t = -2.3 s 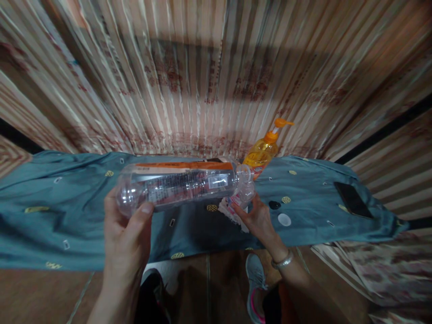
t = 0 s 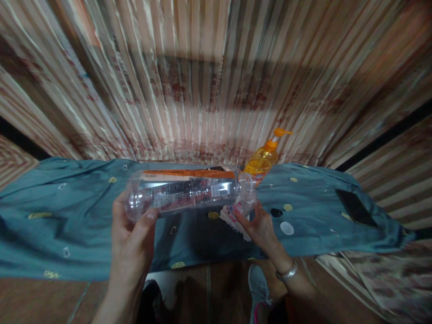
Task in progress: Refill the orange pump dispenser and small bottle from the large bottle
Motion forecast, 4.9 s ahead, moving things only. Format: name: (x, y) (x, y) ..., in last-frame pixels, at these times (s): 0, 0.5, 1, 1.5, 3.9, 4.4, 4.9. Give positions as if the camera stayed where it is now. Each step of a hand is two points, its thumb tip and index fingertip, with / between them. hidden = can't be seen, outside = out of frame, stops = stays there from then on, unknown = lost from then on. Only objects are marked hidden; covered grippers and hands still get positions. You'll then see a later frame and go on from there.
left hand: (152, 206)/(137, 188) (151, 206)/(135, 188) (149, 206)/(133, 189) (151, 204)/(138, 185) (162, 210)/(136, 184) stops

